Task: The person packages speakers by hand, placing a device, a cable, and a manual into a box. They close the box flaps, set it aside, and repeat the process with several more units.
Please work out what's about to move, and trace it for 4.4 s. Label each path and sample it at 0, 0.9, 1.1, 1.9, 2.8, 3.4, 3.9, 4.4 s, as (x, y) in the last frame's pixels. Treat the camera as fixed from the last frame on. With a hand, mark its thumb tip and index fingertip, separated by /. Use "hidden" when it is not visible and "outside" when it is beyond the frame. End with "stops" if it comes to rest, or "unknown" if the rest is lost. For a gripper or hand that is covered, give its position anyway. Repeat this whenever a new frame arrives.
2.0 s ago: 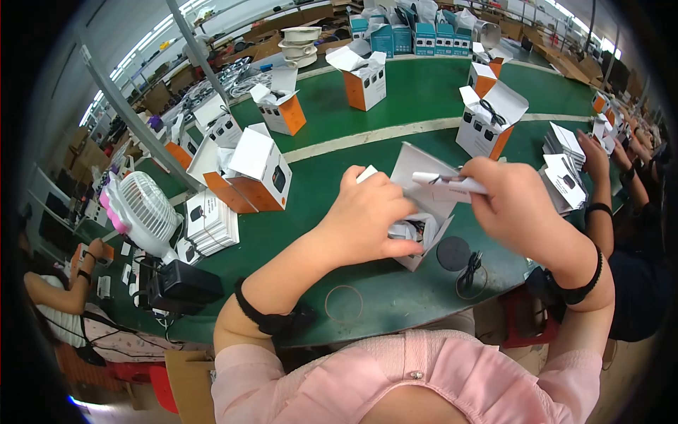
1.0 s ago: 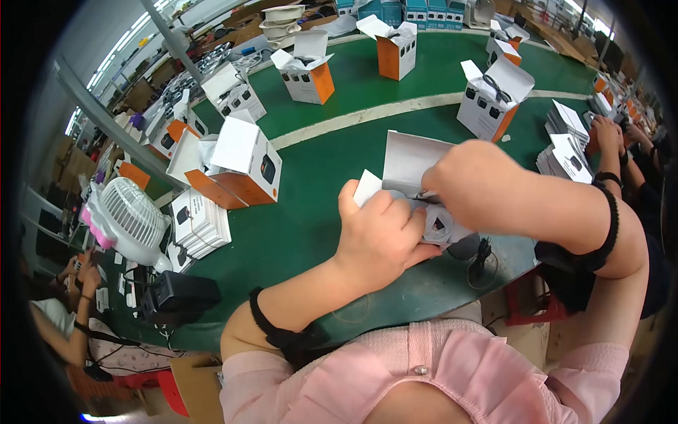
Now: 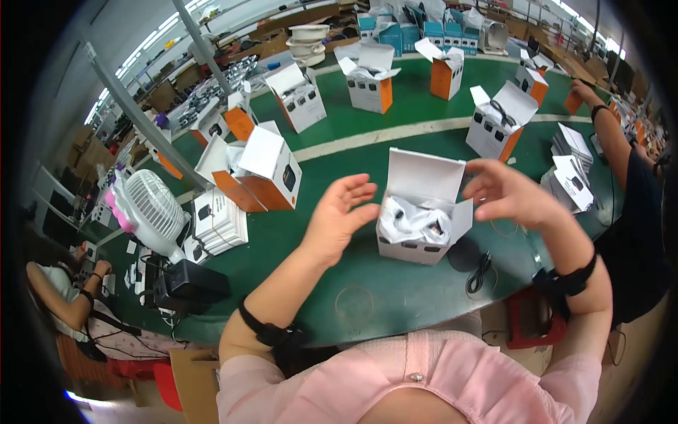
white and orange speaker box: (421, 220) (424, 237) (426, 235) (435, 224) (424, 159) (420, 84) stops
white and orange speaker box: (240, 117) (240, 117) (240, 117) (240, 117) (240, 117) (240, 117) (421, 107) (396, 194)
white folded manual: hidden hidden hidden (581, 177) (583, 172) (572, 186) (537, 198) (525, 211)
left hand: (377, 211)/(366, 177) (399, 240)/(401, 219) (403, 259)/(414, 233) (403, 253)/(420, 231) (411, 157)/(377, 153) (368, 84)/(359, 60) (410, 81)/(404, 80) (425, 207)/(431, 205)
right hand: (477, 216)/(464, 172) (457, 250)/(423, 228) (444, 254)/(420, 236) (447, 246)/(431, 231) (583, 191)/(584, 194) (587, 201)/(590, 197) (544, 203)/(543, 195) (524, 213)/(532, 217)

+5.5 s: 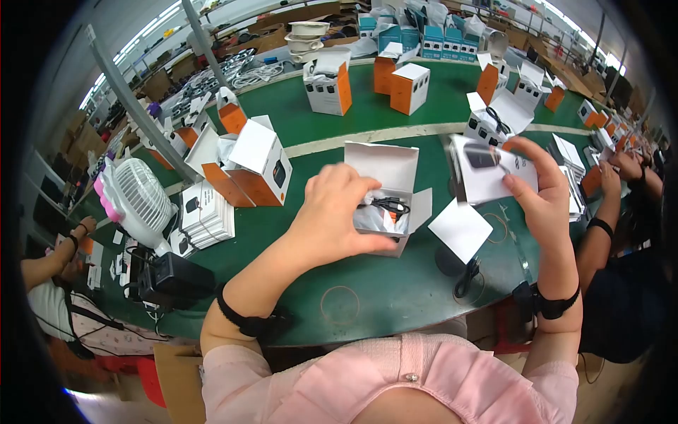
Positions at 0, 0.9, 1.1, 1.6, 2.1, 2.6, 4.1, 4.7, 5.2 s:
white and orange speaker box: (381, 210) (368, 211) (371, 212) (366, 208) (374, 209) (374, 208) (383, 209) (382, 211) (388, 211)
white folded manual: (492, 170) (408, 162) (375, 170) (378, 201) (376, 205) hidden (367, 179) (370, 193) hidden
left hand: (379, 238)/(373, 178) (381, 234)/(371, 191) (383, 243)/(374, 210) (382, 239)/(366, 193) (380, 250)/(366, 210) (377, 253)/(366, 221) (382, 254)/(385, 200) (380, 256)/(374, 223) (383, 256)/(371, 228)
right hand: (507, 178)/(511, 143) (437, 164)/(435, 152) (406, 171)/(407, 162) (423, 217)/(409, 209) (410, 210)/(379, 206) (404, 205)/(391, 191) (393, 191)/(405, 187) (405, 208)/(397, 202) (420, 208)/(415, 206)

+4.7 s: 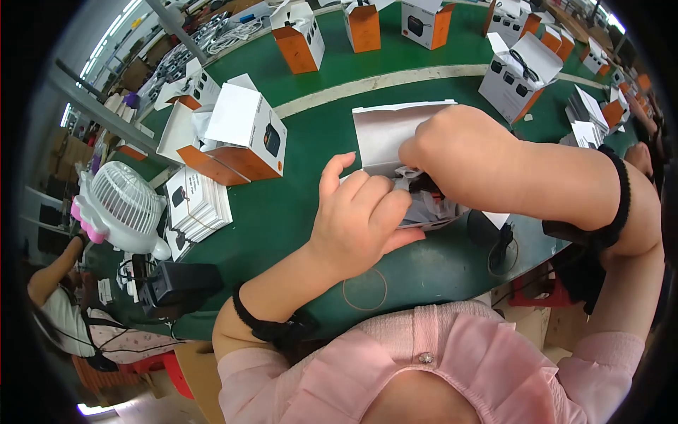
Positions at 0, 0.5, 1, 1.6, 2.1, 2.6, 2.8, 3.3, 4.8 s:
white and orange speaker box: (415, 185) (422, 184) (416, 184) (428, 206) (431, 234) (426, 211) (430, 212) outside (616, 65)
white and orange speaker box: (299, 42) (299, 42) (299, 42) (299, 42) (299, 42) (299, 42) (299, 42) (450, 14) outside
white and orange speaker box: (194, 90) (194, 90) (194, 90) (194, 90) (194, 90) (194, 90) (194, 90) (194, 90) (361, 83)
left hand: (411, 237)/(405, 200) (414, 236)/(400, 207) (414, 236)/(404, 204) (375, 193)/(361, 155) (388, 248)/(417, 205) (394, 247)/(423, 209) (395, 248)/(419, 204) (390, 21)/outside (319, 92)/(332, 87)
right hand: (440, 176)/(429, 168) (458, 175)/(452, 172) (450, 179)/(448, 176) (465, 197)/(439, 131) (448, 225)/(425, 202) (454, 240)/(435, 207) (451, 219)/(434, 199) (449, 6)/outside outside

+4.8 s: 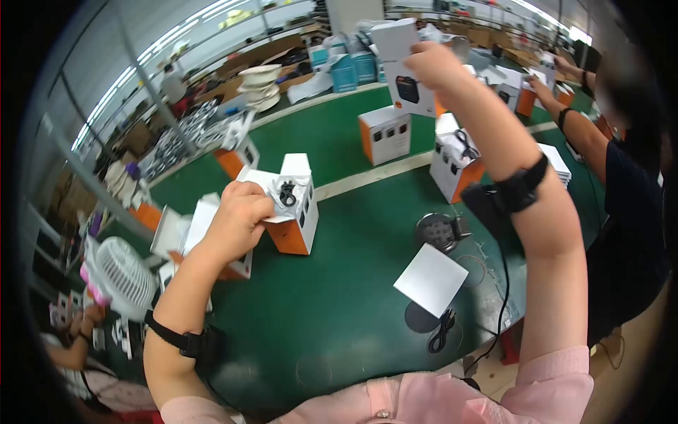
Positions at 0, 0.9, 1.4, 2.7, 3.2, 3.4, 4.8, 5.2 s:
white and orange speaker box: (411, 79) (351, 249) (330, 237) (316, 269) (321, 272) (323, 261) (320, 266) (322, 269)
white and orange speaker box: (291, 210) (260, 228) stops
white folded manual: (431, 280) (431, 280) (432, 293) (355, 339) (321, 266) (301, 243) hidden hidden
left hand: (260, 219)/(267, 217) (370, 311)/(381, 290) (383, 254)/(378, 201) (340, 310)/(361, 290) (327, 280)/(307, 255) (332, 285)/(297, 247) (326, 294)/(316, 263) (248, 286)/(248, 277)
right hand: (402, 69)/(401, 62) (492, 241)/(490, 226) (437, 276)/(406, 258) (382, 342)/(361, 303) (355, 255)/(353, 243) (332, 231)/(323, 223) (337, 255)/(334, 251) (371, 227)/(363, 220)

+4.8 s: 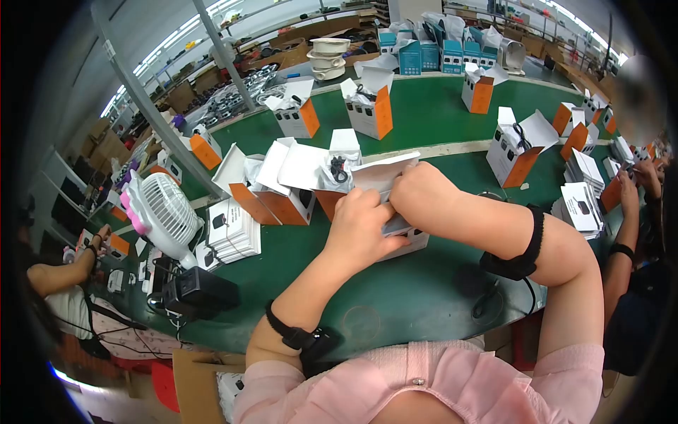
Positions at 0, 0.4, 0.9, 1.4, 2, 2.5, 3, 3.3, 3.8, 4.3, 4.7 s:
white and orange speaker box: (396, 215) (397, 219) (404, 226) (413, 226) (452, 203) (532, 112) stops
white and orange speaker box: (296, 113) (296, 113) (296, 113) (296, 113) (296, 113) (405, 80) (422, 102) (466, 158) (492, 210) (471, 211) (466, 211)
white folded manual: hidden hidden hidden hidden (582, 207) (582, 207) (582, 207) (578, 200) (572, 213) (571, 216) (575, 220)
left hand: (400, 241)/(398, 208) (328, 221)/(328, 214) (383, 217)/(381, 179) (388, 224)/(402, 202) (419, 209)/(413, 172) (411, 89)/(405, 88) (416, 105)/(418, 99) (452, 159)/(456, 150) (465, 237)/(464, 218) (459, 225)/(456, 212) (460, 226)/(459, 215)
right hand: (414, 207)/(410, 204) (448, 185)/(441, 179) (429, 216)/(412, 191) (427, 214)/(411, 199) (475, 228)/(471, 194) (495, 238)/(492, 229) (551, 193)/(553, 183) (568, 207)/(583, 191) (571, 226)/(577, 218) (578, 226)/(583, 221) (585, 231)/(588, 232)

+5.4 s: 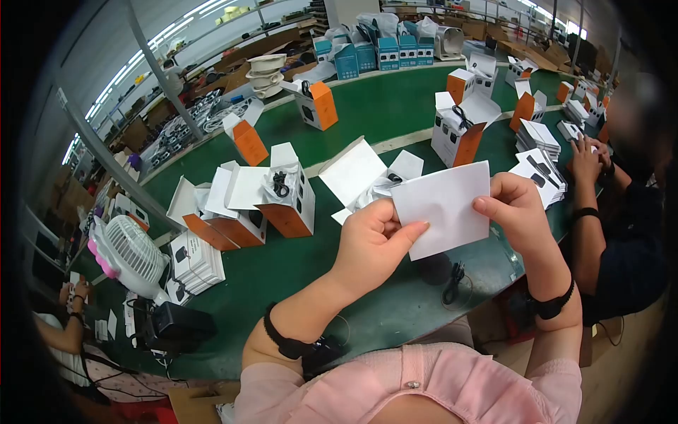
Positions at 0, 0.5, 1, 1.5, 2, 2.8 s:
white folded manual: (442, 209) (453, 213) (433, 188) (436, 192) (424, 175) (447, 198)
white folded manual: hidden hidden (461, 214) (476, 242) (482, 255) (482, 255)
left hand: (421, 224)/(421, 210) (418, 208)/(418, 207) (412, 209)/(405, 208) (412, 186)/(399, 191) (377, 154)/(372, 160) (398, 179)/(398, 188)
right hand: (476, 201)/(480, 202) (480, 209)/(482, 207) (477, 218)/(472, 193) (479, 222)/(473, 209) (477, 226)/(468, 165) (493, 240)/(462, 190)

